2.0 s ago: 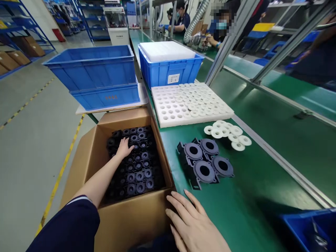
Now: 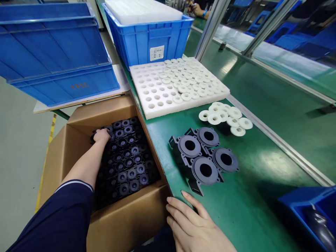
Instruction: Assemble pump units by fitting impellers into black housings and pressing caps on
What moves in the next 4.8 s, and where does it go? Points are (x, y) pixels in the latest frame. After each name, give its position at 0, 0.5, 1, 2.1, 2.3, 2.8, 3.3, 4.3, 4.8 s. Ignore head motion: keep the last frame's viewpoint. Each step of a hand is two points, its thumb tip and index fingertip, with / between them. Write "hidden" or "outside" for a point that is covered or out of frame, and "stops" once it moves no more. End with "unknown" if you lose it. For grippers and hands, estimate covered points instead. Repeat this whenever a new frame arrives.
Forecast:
cluster of four black pump housings: (102, 134) (87, 140) hidden outside hidden outside outside outside outside
left hand: (111, 134)/(107, 132) (82, 139)/(87, 138) unknown
right hand: (170, 225)/(165, 219) (174, 235)/(169, 230) unknown

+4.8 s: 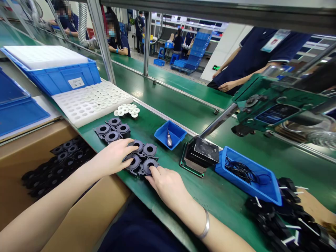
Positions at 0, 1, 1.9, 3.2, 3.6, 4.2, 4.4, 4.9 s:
cluster of four black pump housings: (141, 158) (139, 147) (133, 147) stops
black pump housing: hidden hidden hidden (49, 151) (79, 169) (187, 171) (183, 176) (173, 179)
black pump housing: hidden hidden hidden (39, 146) (66, 201) (185, 197) (183, 197) (173, 203)
left hand: (133, 158)/(139, 148) (117, 135)/(123, 124) (100, 131)/(105, 118) (49, 148)/(41, 147) (73, 182)/(75, 167) (143, 187)/(148, 167) (140, 176)/(148, 155) (143, 180)/(155, 168)
right hand: (148, 178)/(153, 175) (128, 159)/(127, 144) (111, 168)/(106, 156) unknown

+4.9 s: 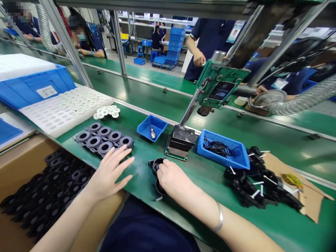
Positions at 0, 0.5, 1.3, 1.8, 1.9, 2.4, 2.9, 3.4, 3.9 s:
black pump housing: (159, 167) (162, 163) (169, 158) (165, 175) (164, 177) (165, 173) (161, 163) hidden hidden
black pump housing: (160, 187) (165, 182) (160, 177) (148, 178) (147, 179) (142, 178) (154, 177) (149, 171) (135, 163)
left hand: (129, 173)/(136, 159) (138, 189)/(143, 178) (164, 181)/(158, 155) (154, 185)/(156, 166) (154, 185)/(156, 167) (147, 191)/(147, 165) (159, 196)/(156, 167) (97, 140)/(96, 126) (98, 152)/(103, 127)
right hand: (162, 173)/(163, 176) (164, 169)/(165, 174) (174, 168)/(170, 167) (172, 163)/(175, 163) (172, 166)/(174, 160) (164, 181)/(161, 162) (161, 166)/(157, 150) (145, 178)/(145, 158) (123, 171)/(127, 145)

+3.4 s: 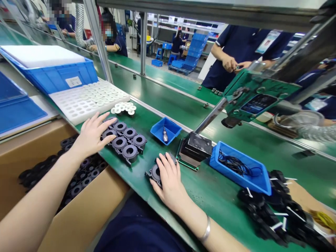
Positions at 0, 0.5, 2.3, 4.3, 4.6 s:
black pump housing: (109, 135) (110, 135) (140, 159) stops
black pump housing: (120, 127) (121, 127) (149, 147) stops
cluster of four black pump housings: (129, 142) (130, 141) (163, 166) stops
black pump housing: (157, 174) (142, 161) (185, 190) stops
bunch of black rubber O-rings: hidden hidden (232, 167) (252, 167) (248, 157)
left hand: (114, 134)/(115, 120) (111, 145)/(119, 122) unknown
right hand: (154, 180)/(157, 161) (134, 169)/(141, 144) (233, 166)/(233, 165) (250, 165)/(251, 163) (251, 161)/(250, 163)

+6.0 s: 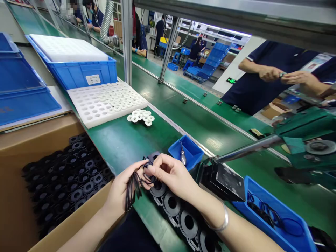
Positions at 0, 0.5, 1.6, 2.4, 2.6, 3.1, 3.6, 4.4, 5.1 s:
bunch of black rubber O-rings: (132, 190) (120, 181) (140, 192) (153, 188) (149, 197) (149, 203) (149, 206) (158, 201) (159, 210)
left hand: (143, 176)/(147, 163) (135, 165)/(141, 166) (145, 174)/(159, 165) (159, 178)/(166, 165) (156, 181)/(167, 165) (159, 184)/(170, 178) (148, 185)/(167, 179) (166, 183)/(172, 177) (168, 191)/(180, 180)
right hand: (149, 167)/(156, 174) (159, 151)/(163, 158) (168, 166)/(164, 165) (162, 186)/(168, 188) (171, 173)/(176, 179) (172, 166)/(174, 168) (176, 175)/(174, 172) (184, 186)/(180, 181) (187, 179)/(190, 186)

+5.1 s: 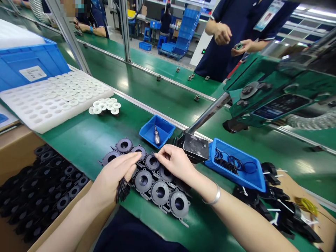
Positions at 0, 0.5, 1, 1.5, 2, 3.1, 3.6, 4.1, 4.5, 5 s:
bunch of black rubber O-rings: (123, 189) (135, 198) (136, 199) (143, 187) (139, 196) (148, 211) (146, 210) (164, 210) (159, 209) (167, 219)
left hand: (134, 169)/(144, 156) (137, 177)/(153, 168) (137, 177)/(155, 169) (151, 169)/(155, 162) (149, 179)/(160, 166) (154, 189)/(168, 179) (158, 187)/(167, 177) (165, 192)/(179, 182) (166, 191)/(177, 178) (165, 194)/(186, 192)
right hand: (156, 154)/(161, 159) (159, 157)/(154, 155) (164, 174)/(161, 173) (152, 195)/(156, 191) (173, 168)/(176, 173) (182, 183)/(178, 183) (184, 188)/(175, 182) (184, 215)/(183, 208) (191, 179)/(194, 187) (188, 176)/(184, 172)

